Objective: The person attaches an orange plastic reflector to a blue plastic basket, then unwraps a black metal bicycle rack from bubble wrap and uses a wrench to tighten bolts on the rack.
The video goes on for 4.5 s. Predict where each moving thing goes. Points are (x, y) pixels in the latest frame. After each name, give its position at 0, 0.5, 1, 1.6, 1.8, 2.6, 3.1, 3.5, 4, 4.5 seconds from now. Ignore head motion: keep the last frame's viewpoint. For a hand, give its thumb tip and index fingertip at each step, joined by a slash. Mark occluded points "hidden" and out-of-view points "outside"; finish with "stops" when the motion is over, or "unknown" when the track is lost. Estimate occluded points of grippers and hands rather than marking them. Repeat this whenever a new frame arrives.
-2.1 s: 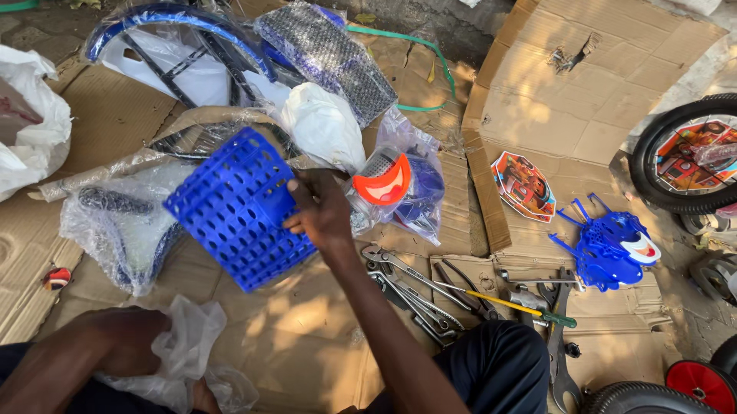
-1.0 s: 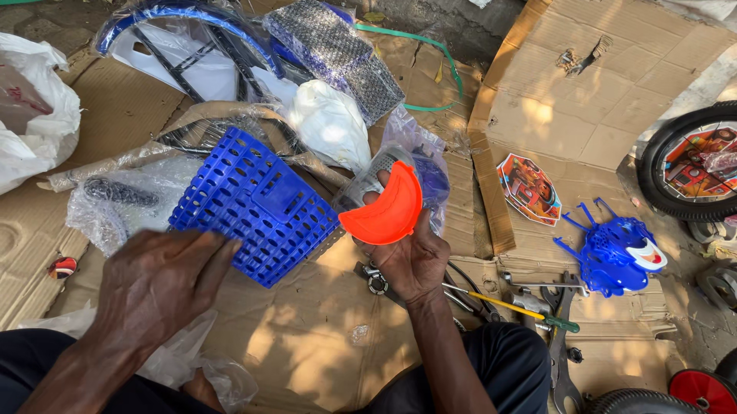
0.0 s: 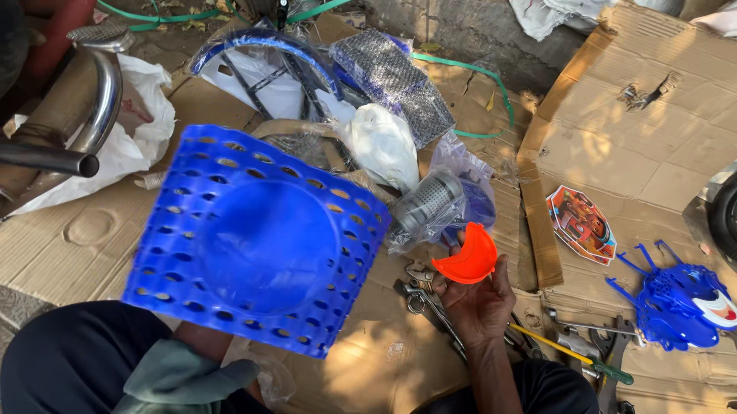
blue plastic basket: (260, 239) (281, 229) (285, 276) (290, 200) (292, 235) (286, 236) (283, 236) (291, 234) (280, 237) (294, 227)
orange plastic reflector: (468, 258) (424, 263) (340, 261) (347, 255) (336, 252) (317, 240) (317, 240) (394, 219) (309, 236) (343, 240)
left hand: (234, 158)/(271, 163) (240, 170)/(266, 174) (303, 194)/(283, 242) (285, 266)/(296, 243) (284, 267)/(294, 247) (279, 260)/(284, 239) (278, 251)/(292, 245) (269, 219)/(280, 224) (293, 234)/(299, 220) (311, 246)/(315, 224)
right hand: (509, 258)/(477, 234) (467, 247)/(421, 237) (326, 294)/(343, 237) (344, 271)/(359, 214) (340, 259)/(355, 212) (325, 231)/(343, 200) (324, 236)/(342, 210) (405, 221)/(411, 205) (309, 231)/(321, 196) (333, 239)/(352, 213)

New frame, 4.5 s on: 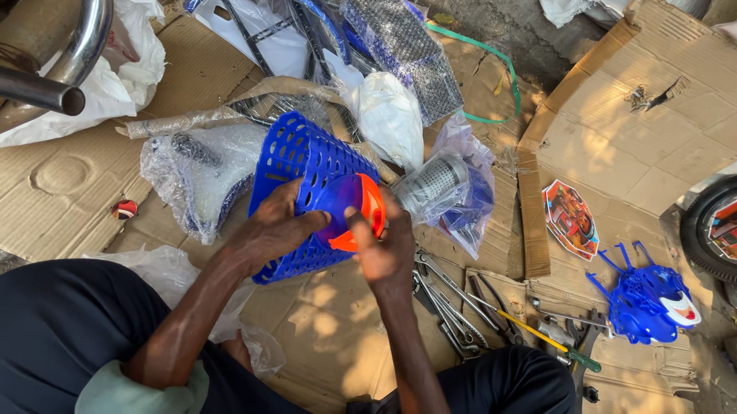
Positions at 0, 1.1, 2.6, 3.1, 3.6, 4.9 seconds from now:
blue plastic basket: (309, 195) (296, 192) (309, 186) (308, 195) (314, 194) (343, 190)
orange plastic reflector: (362, 215) (326, 223) (334, 228) (334, 230) (334, 233) (323, 217)
left hand: (330, 218)/(335, 195) (324, 205)/(326, 187) (312, 208)/(310, 172) (314, 208)/(311, 175) (314, 212)/(313, 181) (348, 220)/(283, 152)
right hand: (352, 213)/(372, 188) (306, 238)/(349, 196) (347, 245)/(360, 239) (350, 245)/(361, 237) (349, 247)/(371, 194) (344, 238)/(404, 178)

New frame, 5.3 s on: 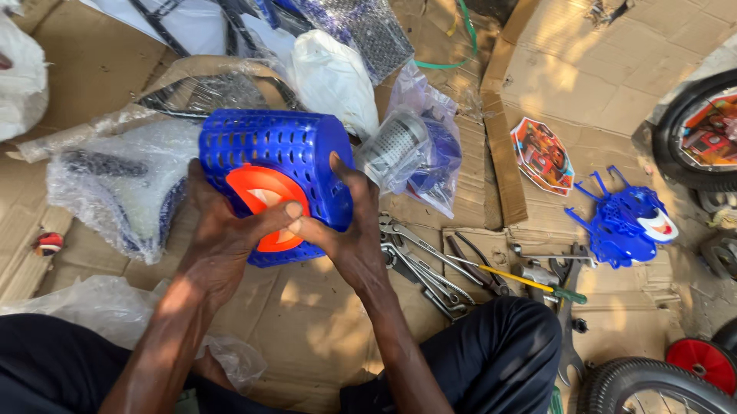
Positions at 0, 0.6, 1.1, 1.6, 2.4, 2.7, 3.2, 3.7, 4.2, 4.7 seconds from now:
blue plastic basket: (279, 182) (284, 181) (295, 191) (289, 183) (270, 185) (270, 188) (271, 190) (256, 191) (264, 190) (256, 190)
orange plastic reflector: (269, 207) (297, 198) (320, 183) (313, 192) (333, 167) (326, 181) (328, 180) (323, 184) (336, 189) (327, 181)
left hand: (291, 213)/(248, 160) (308, 207)/(235, 150) (286, 234)/(255, 161) (291, 231)/(250, 154) (271, 222)/(279, 212) (277, 217)/(283, 205) (279, 219)/(289, 199) (301, 237)/(302, 200) (327, 232)/(316, 206) (312, 223)/(309, 206)
right hand: (291, 225)/(336, 160) (317, 214)/(344, 162) (336, 196)/(359, 170) (319, 208)/(370, 163) (310, 218)/(307, 186) (299, 225)/(294, 198) (317, 226)/(303, 204) (308, 235)/(310, 149) (322, 235)/(328, 158) (320, 224)/(313, 149)

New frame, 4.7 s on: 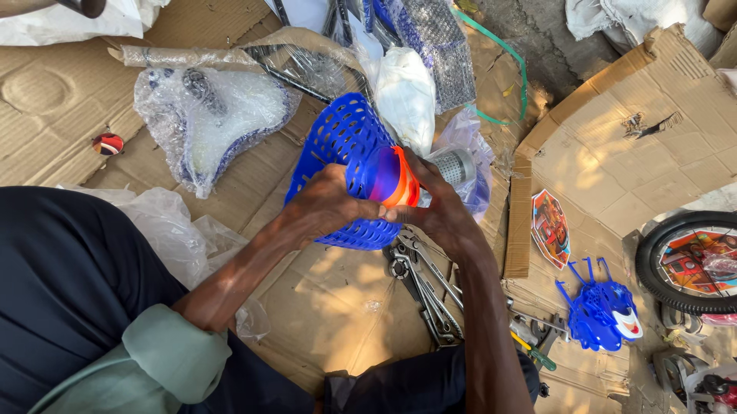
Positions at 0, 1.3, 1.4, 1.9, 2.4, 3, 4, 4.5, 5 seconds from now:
blue plastic basket: (346, 170) (337, 197) (341, 197) (342, 180) (334, 190) (332, 189) (336, 227) (380, 186) (398, 186)
orange plastic reflector: (403, 184) (362, 230) (361, 228) (358, 224) (354, 227) (342, 231) (365, 207) (381, 249) (396, 245)
left hand: (387, 217)/(384, 201) (353, 209)/(351, 181) (351, 208)/(350, 180) (326, 207)/(329, 159) (327, 210)/(328, 172) (314, 212)/(316, 164) (347, 176)/(346, 177) (369, 232)/(378, 194) (387, 237)/(401, 196)
right hand: (384, 220)/(398, 151) (363, 245)/(394, 211) (371, 241)/(397, 225) (378, 251)/(396, 247) (380, 239)/(389, 234) (363, 253)/(408, 171) (369, 227)/(362, 207) (354, 284)/(398, 211) (398, 241)/(470, 168)

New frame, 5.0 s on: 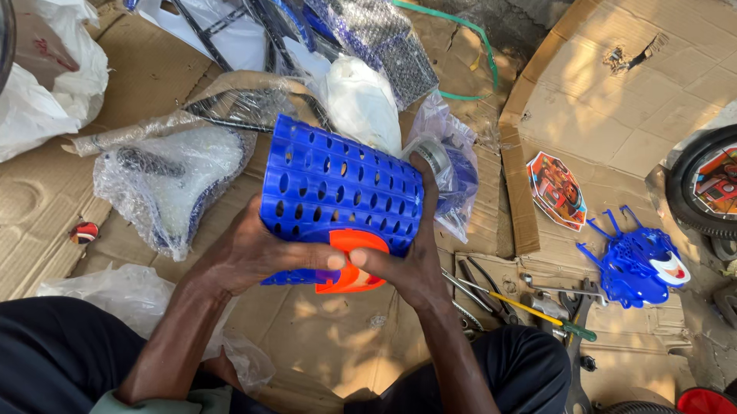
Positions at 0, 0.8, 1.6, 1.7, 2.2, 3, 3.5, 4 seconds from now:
blue plastic basket: (342, 201) (325, 218) (325, 202) (324, 204) (281, 193) (580, 178) (548, 192) (550, 168)
orange plastic reflector: (355, 261) (369, 211) (357, 191) (359, 194) (313, 239) (517, 186) (499, 215) (499, 191)
crumpled clear plastic bag: (132, 299) (132, 299) (132, 299) (132, 299) (132, 299) (218, 315) (236, 354) hidden
left hand: (337, 258)/(347, 211) (317, 221)/(329, 210) (330, 226)/(325, 203) (331, 227)/(326, 204) (274, 246)/(298, 219) (189, 328)/(204, 313) (178, 357)/(188, 343) (220, 321)/(230, 296)
right hand: (355, 257)/(420, 161) (396, 177)/(360, 177) (351, 220)/(363, 202) (353, 222)/(364, 197) (355, 257)/(422, 202) (553, 217)/(565, 224) (537, 211)/(542, 210) (527, 209)/(530, 203)

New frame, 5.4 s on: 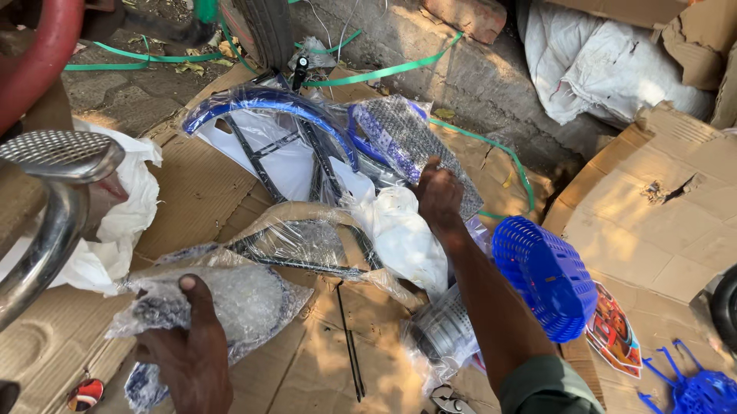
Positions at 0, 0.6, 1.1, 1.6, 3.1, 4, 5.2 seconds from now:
bubble-wrapped bicycle saddle: (213, 313) (245, 282) (273, 275) (272, 264) (348, 326) (348, 326) hidden
bubble-wrapped rectangular pad: (415, 152) (514, 294) (346, 358) stops
black metal bicycle rack: (282, 149) (282, 149) (282, 149) (284, 164) (404, 332) (315, 269) outside
clear plastic wrapping sleeve: (282, 155) (282, 155) (282, 155) (290, 167) (528, 303) outside (256, 403)
left hand: (198, 276)/(146, 301) (240, 280)/(194, 257) (275, 299)/(232, 263) (274, 296)/(228, 275) (190, 323)/(269, 272) (219, 288)/(227, 279) (526, 336)/(561, 285)
right hand: (430, 174)/(444, 159) (565, 277)/(556, 273) (347, 342)/(337, 328) (317, 184)/(328, 188) (528, 338)/(517, 322) outside outside

